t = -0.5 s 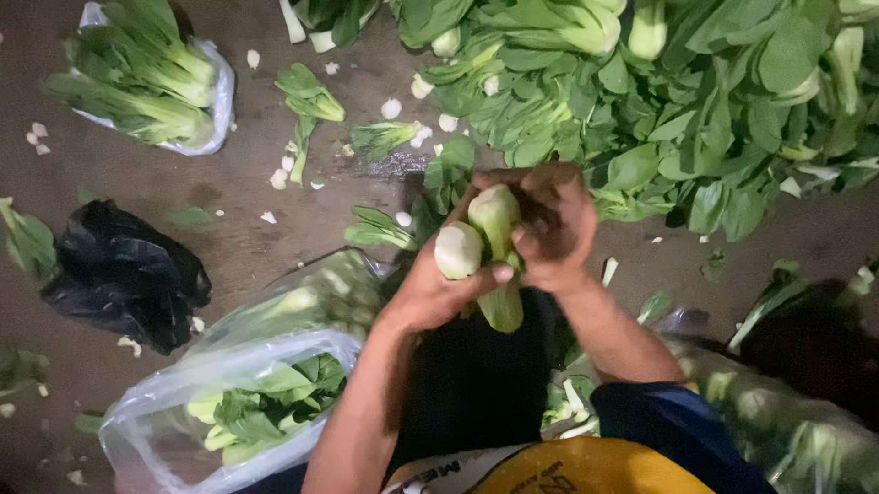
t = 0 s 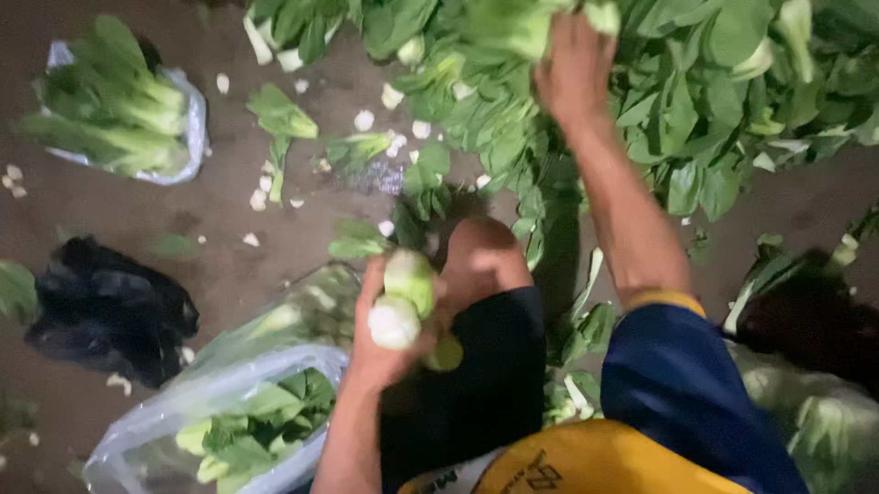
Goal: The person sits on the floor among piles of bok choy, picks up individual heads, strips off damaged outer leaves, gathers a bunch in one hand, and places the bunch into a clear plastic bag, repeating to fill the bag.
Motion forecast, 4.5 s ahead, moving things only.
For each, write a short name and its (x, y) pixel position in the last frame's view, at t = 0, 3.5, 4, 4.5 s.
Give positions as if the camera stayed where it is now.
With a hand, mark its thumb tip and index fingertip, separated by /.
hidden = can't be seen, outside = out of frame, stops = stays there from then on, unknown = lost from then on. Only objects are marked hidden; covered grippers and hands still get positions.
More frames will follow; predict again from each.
bunch of bok choy: (405, 302) (405, 315) (432, 294) (427, 305)
left hand: (439, 321)/(416, 268) (400, 312)/(405, 286) (459, 350)/(387, 271) (465, 362)/(380, 278)

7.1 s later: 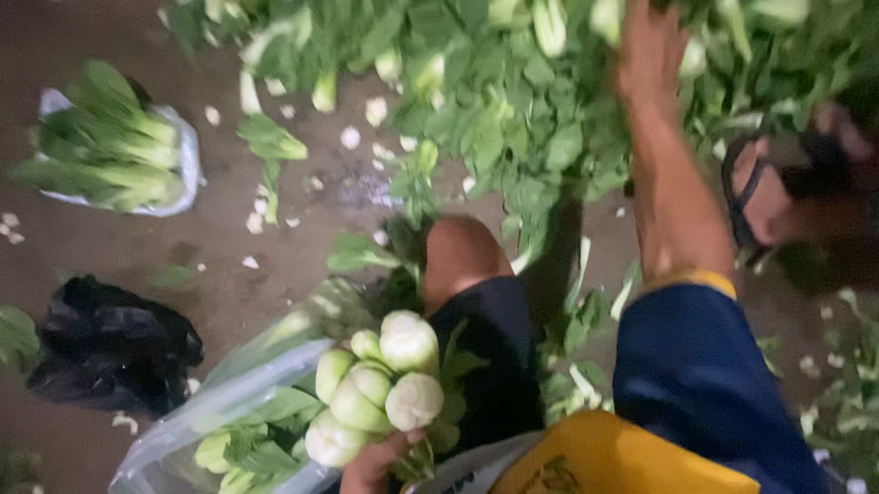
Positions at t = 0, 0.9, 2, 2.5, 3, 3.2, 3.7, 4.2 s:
clear plastic bag of bok choy: (244, 419) (244, 419) (244, 419) (351, 317) (281, 403) (270, 405) (270, 399) (264, 366)
bunch of bok choy: (374, 387) (333, 384) outside outside (337, 389) (317, 385) (308, 389) (255, 374)
left hand: (415, 427)/(414, 399) (377, 433)/(377, 378) outside/(305, 485) outside (351, 426)/(341, 344) (341, 408)/(303, 365) (318, 341)/(320, 311) (368, 324)/(328, 294)
right hand: (623, 26)/outside (391, 412)/(402, 342) (358, 484)/(336, 463) (378, 297)/(378, 290) (363, 331)/(370, 331) (352, 342)/(362, 339) (339, 346)/(350, 341) (340, 346)/(350, 330)

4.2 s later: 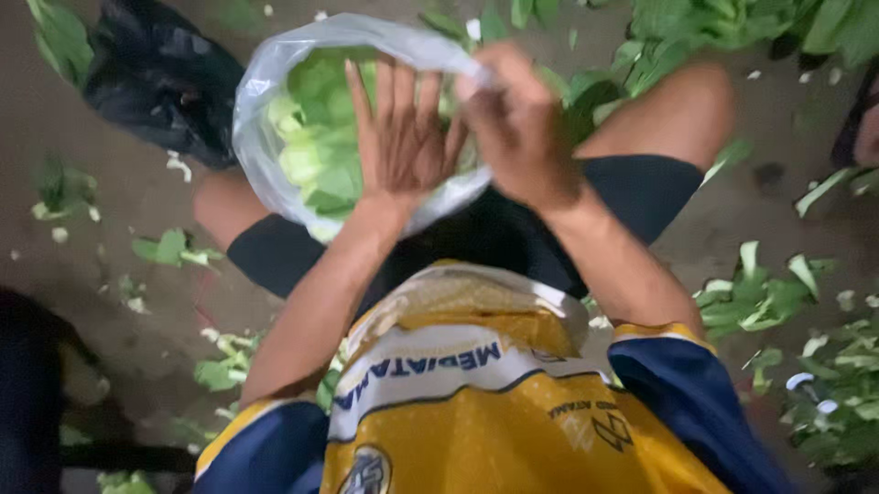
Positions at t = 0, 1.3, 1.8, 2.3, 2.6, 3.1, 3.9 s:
clear plastic bag of bok choy: (354, 123) (365, 155) (367, 131) (361, 123) (366, 121) (334, 183) (317, 170)
left hand: (462, 119)/(433, 64) (421, 166)/(399, 95) (256, 141)/(241, 123) (207, 172)/(217, 163) (218, 155)/(206, 131) (252, 206)/(210, 172) (583, 260)/(607, 231)
right hand: (459, 106)/(467, 95) (402, 246)/(401, 233) (458, 94)/(457, 94) (467, 19)/(462, 9) outside (600, 79)/(616, 41) (664, 84)/(729, 44)

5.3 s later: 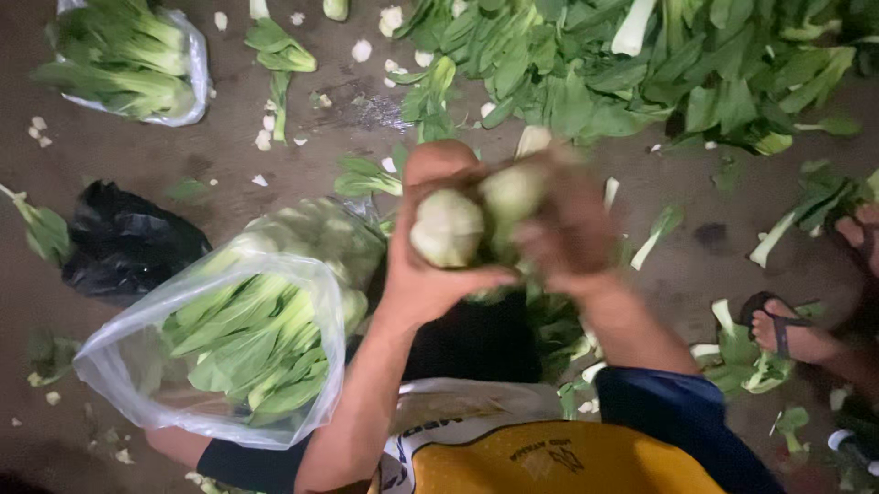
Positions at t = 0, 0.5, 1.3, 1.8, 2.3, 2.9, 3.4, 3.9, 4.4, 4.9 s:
bunch of bok choy: (474, 220) (383, 298) (384, 308) (461, 213) (397, 249) (381, 354) (377, 352) (377, 341) (423, 258) (419, 295)
left hand: (499, 276)/(456, 203) (429, 334)/(413, 278) (425, 342)/(375, 248) (511, 263)/(442, 155) (436, 283)/(408, 227) (381, 353)/(350, 286) (374, 354)/(341, 286) (381, 348)/(344, 278) (427, 290)/(401, 206) (446, 335)/(437, 255)
right hand: (541, 204)/(533, 126) (516, 145)/(549, 123) (680, 39)/outside (520, 231)/(524, 152) (520, 205)/(510, 175) (515, 249)/(513, 220) (710, 8)/(758, 26) (691, 44)/(712, 41) (525, 278)/(496, 162) (441, 324)/(426, 264)

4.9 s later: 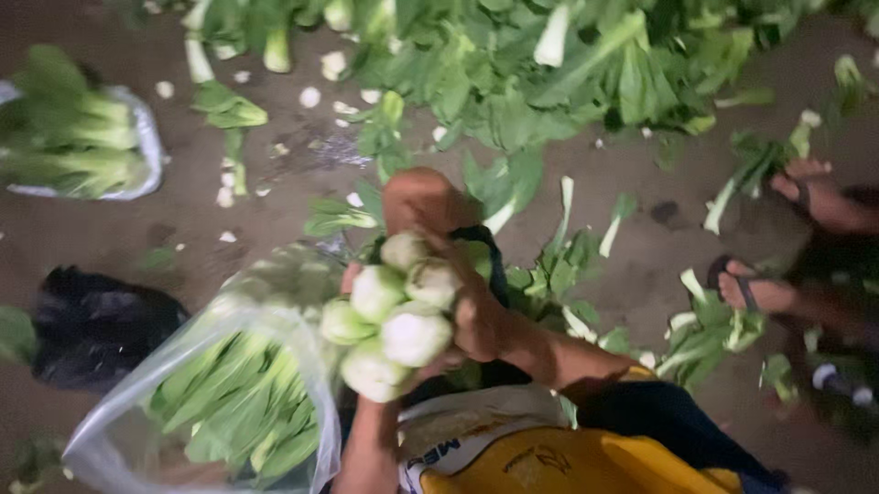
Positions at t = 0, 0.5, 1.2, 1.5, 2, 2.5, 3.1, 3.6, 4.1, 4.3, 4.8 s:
clear plastic bag of bok choy: (220, 384) (220, 384) (220, 384) (220, 384) (220, 384) (220, 384) (236, 268) (216, 281) (126, 373) (209, 298) (205, 330)
bunch of bok choy: (396, 313) (358, 344) (340, 285) (227, 394) outside (149, 384) (156, 406) (181, 392) (146, 377) (142, 427) (142, 427)
left hand: (427, 346)/(408, 272) (368, 377)/(343, 317) (393, 323)/(366, 240) (349, 375)/(321, 263) (269, 443)/(225, 305) (186, 483)/(91, 396) (132, 298)/(155, 287) (108, 297)/(117, 281) (39, 410)/outside (184, 431)/(178, 404) (162, 461)/(150, 436)
right hand: (419, 336)/(396, 282) (623, 12)/(633, 13) (467, 182)/(451, 133) (350, 269)/(336, 200) (219, 402)/(158, 290) (267, 362)/(207, 242) (282, 346)/(144, 292) (160, 315)/(148, 316) (229, 357)/(187, 328) (277, 389)/(263, 388) (267, 421)/(238, 425)

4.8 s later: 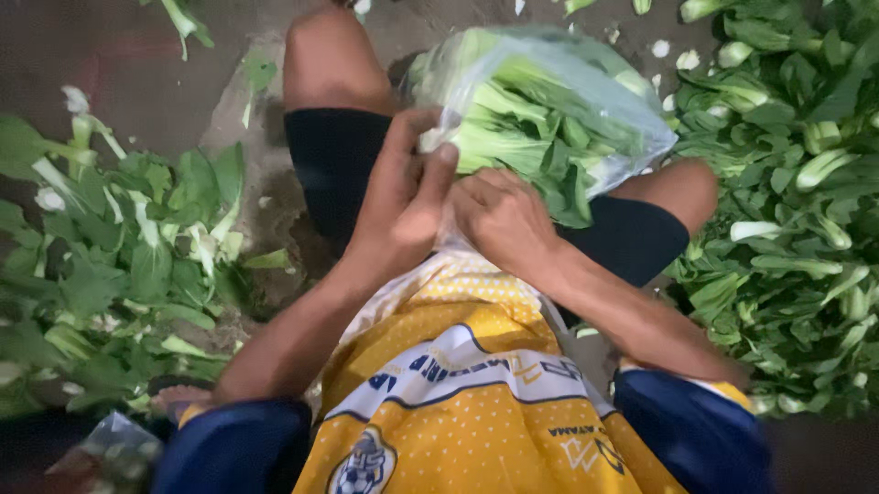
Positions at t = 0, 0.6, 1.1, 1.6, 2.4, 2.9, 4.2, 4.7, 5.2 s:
clear plastic bag of bok choy: (543, 123) (548, 134) (556, 131) (563, 166) (530, 175) (451, 160) stops
bunch of bok choy: (529, 144) (529, 144) (529, 144) (529, 144) (506, 168) hidden hidden hidden hidden
bunch of bok choy: hidden hidden hidden hidden hidden hidden (587, 211) (561, 222) (606, 219)
bok choy head: hidden hidden hidden hidden hidden hidden (691, 244) (691, 244) (666, 273)
left hand: (442, 148)/(440, 115) (455, 161)/(447, 108) (472, 162)/(442, 74) (491, 126)/(504, 77) (505, 249)/(531, 138) (581, 335)/(620, 288) (607, 232)/(603, 210) (566, 235)/(565, 213) (616, 253)/(625, 195)
right hand: (461, 212)/(451, 188) (468, 222)/(472, 199) (471, 206)/(477, 182) (584, 168)/(590, 146) (734, 217)/(713, 230) (710, 185)/(741, 206) (621, 217)/(612, 203) (667, 261)/(661, 258) (664, 278)/(665, 271)

